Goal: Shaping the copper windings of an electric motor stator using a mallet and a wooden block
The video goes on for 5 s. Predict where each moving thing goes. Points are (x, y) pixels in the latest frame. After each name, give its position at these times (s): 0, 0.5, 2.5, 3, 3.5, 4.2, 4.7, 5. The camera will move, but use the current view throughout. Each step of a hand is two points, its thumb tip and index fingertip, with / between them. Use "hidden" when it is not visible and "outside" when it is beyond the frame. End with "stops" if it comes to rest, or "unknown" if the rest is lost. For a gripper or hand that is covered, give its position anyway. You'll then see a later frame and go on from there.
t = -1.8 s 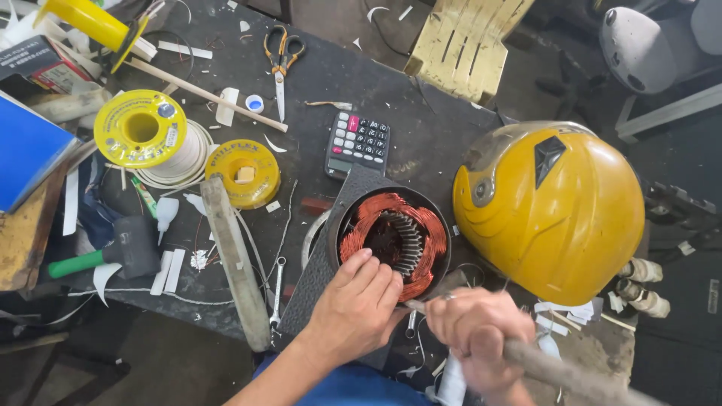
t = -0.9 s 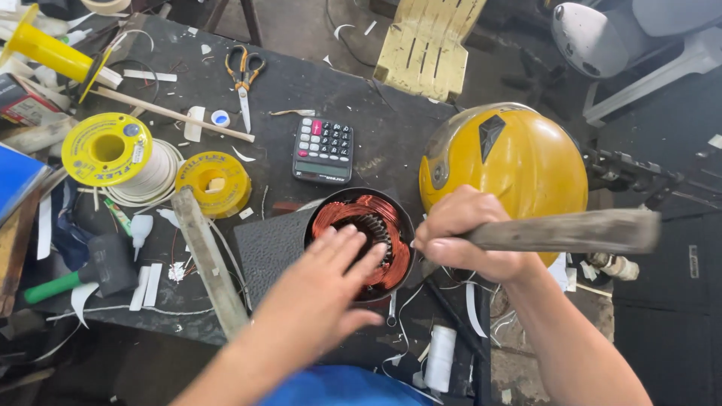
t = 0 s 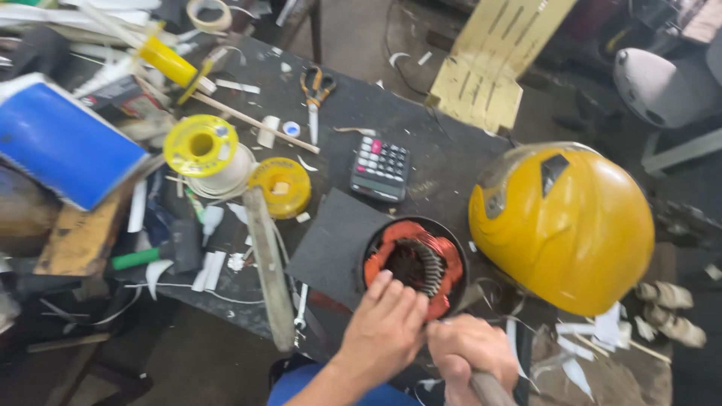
motor stator with copper windings: (414, 267) (415, 275) (412, 272) (406, 267) (401, 280) (411, 275) (408, 276) (405, 281)
long tapered wooden stick: (483, 381) (503, 362) hidden hidden hidden hidden hidden hidden
left hand: (432, 324)/(425, 297) (445, 338)/(426, 295) (442, 319)/(424, 294) (405, 297)/(405, 309) (407, 341)/(403, 312) (388, 319)/(394, 293) (417, 353)/(400, 300) (381, 321)/(395, 307)
right hand: (455, 362)/(449, 371) (465, 359)/(477, 368) unknown

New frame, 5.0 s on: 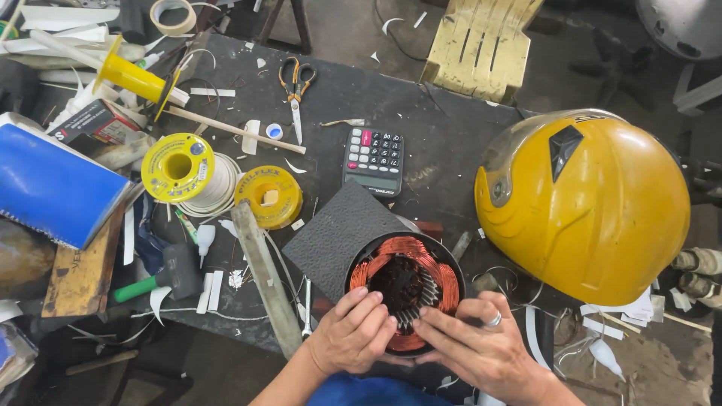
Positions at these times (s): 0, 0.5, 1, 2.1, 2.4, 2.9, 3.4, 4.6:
motor stator with copper windings: (404, 291) (401, 289) (398, 291) (399, 297) (399, 294) (408, 299) (406, 292) (406, 271)
mallet with pale head and black handle: hidden (479, 290) (479, 290) (515, 331) (444, 301) (422, 322) (460, 306) (432, 311)
left hand: (381, 340)/(395, 322) (372, 275)/(346, 232) (373, 266)/(377, 229) (414, 360)/(382, 294) (405, 383)/(374, 296) (398, 370)/(372, 306) (421, 366)/(376, 298) (365, 289)/(351, 240)
right hand: (420, 357)/(417, 322) (450, 296)/(464, 247) (490, 290)/(503, 241) (515, 361)/(501, 347) (463, 368)/(462, 316) (446, 382)/(439, 335) (480, 380)/(478, 328) (452, 370)/(447, 325)

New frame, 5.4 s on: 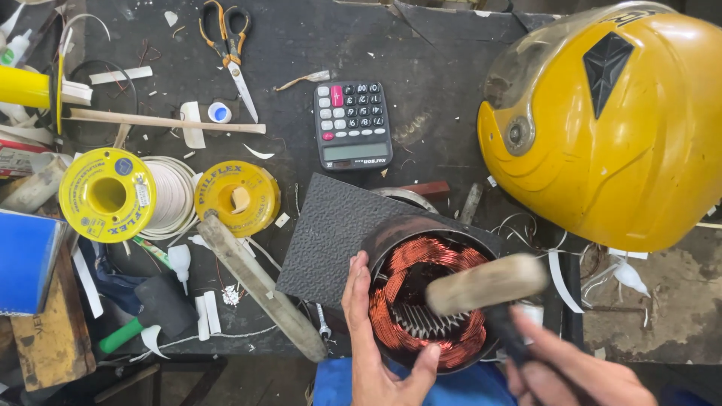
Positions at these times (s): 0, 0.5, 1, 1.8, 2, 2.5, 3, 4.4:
mallet with pale head and black handle: (489, 290) (443, 307) (482, 286) (496, 285) (453, 311) (513, 261) (454, 308) (447, 311)
left hand: (435, 343)/(361, 271) (434, 343)/(362, 276) (439, 359)/(360, 275) (405, 330)/(367, 269) (398, 330)/(367, 274) (374, 347)/(363, 277) (389, 354)/(364, 274) (369, 339)/(363, 276)
right hand: (525, 367)/(510, 316) (478, 380)/(460, 330) (532, 363)/(513, 305) (559, 359)/(527, 299) (512, 381)/(483, 326) (552, 353)/(542, 285) (513, 373)/(483, 320) (494, 377)/(477, 328)

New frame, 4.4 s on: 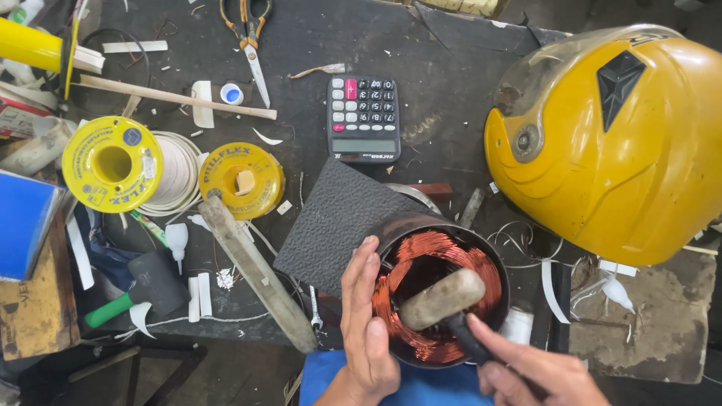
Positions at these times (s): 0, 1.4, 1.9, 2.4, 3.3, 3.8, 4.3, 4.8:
motor stator with copper windings: (438, 293) (440, 295) (440, 297) (439, 298) (422, 318) (414, 301) (414, 301) (408, 300)
mallet with pale head and black handle: (446, 304) (445, 304) (570, 261) (557, 293) (482, 324) (425, 306) (463, 275) (436, 285)
black textured rubber mat: (334, 223) (334, 223) (334, 223) (334, 223) (406, 208) (398, 198) (398, 198) (405, 196)
left hand: (373, 321)/(371, 260) (375, 320)/(379, 259) (430, 360)/(421, 324) (418, 343)/(429, 329) outside/(364, 291) (446, 386)/(352, 280) (445, 384)/(354, 280) (417, 380)/(367, 254)
right hand: (488, 372)/(474, 323) (499, 368)/(475, 316) (603, 346)/(595, 284) (580, 374)/(577, 319) (526, 404)/(506, 338) (484, 375)/(459, 319) (529, 355)/(498, 287) (500, 356)/(468, 292)

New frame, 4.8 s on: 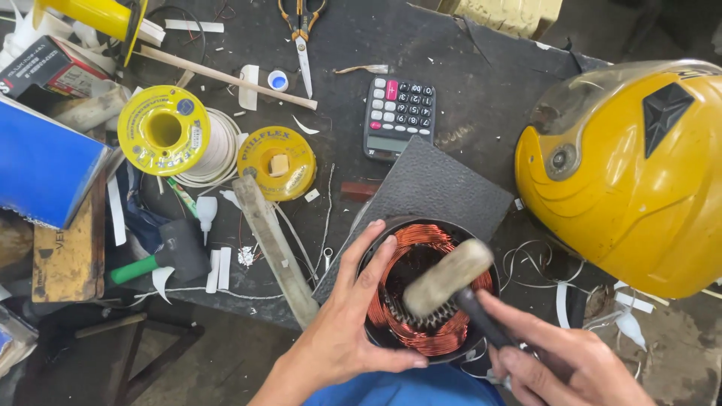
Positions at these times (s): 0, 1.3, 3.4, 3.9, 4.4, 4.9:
motor stator with copper windings: (426, 290) (416, 267) (434, 255) (435, 257) (432, 258) (430, 246)
mallet with pale head and black handle: (451, 283) (533, 250) hidden hidden hidden (434, 282)
black textured rubber mat: (434, 192) (346, 262) (379, 170) stops
left hand: (424, 369)/(393, 239) (390, 224)/(458, 205) (408, 326)/(373, 257) (408, 331)/(372, 261) (407, 330)/(382, 259) (383, 315)/(382, 234)
right hand: (507, 358)/(482, 294) (581, 342)/(565, 272) unknown

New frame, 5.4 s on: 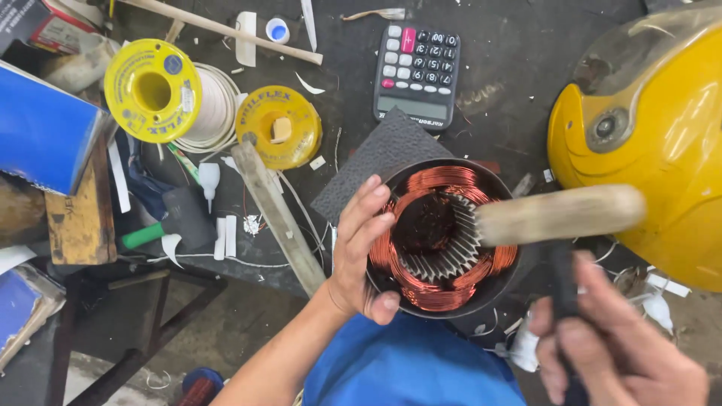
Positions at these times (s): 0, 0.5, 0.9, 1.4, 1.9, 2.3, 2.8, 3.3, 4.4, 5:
motor stator with copper windings: (441, 237) (439, 238) (439, 237) (448, 236) (448, 237) (446, 241) (447, 242) (447, 243) (438, 246) (427, 250)
mallet with pale head and black handle: (560, 222) (479, 250) (481, 253) (479, 242) (547, 222) (466, 262) (464, 267) (456, 260) (519, 286) (560, 280)
right hand: (543, 328)/(556, 257) (524, 332)/(518, 275) (512, 343)/(514, 284) (492, 336)/(503, 271) (535, 339)/(539, 271) (506, 346)/(500, 287) (498, 349)/(489, 291) (482, 346)/(483, 284) (530, 352)/(516, 324) (529, 368)/(541, 310)

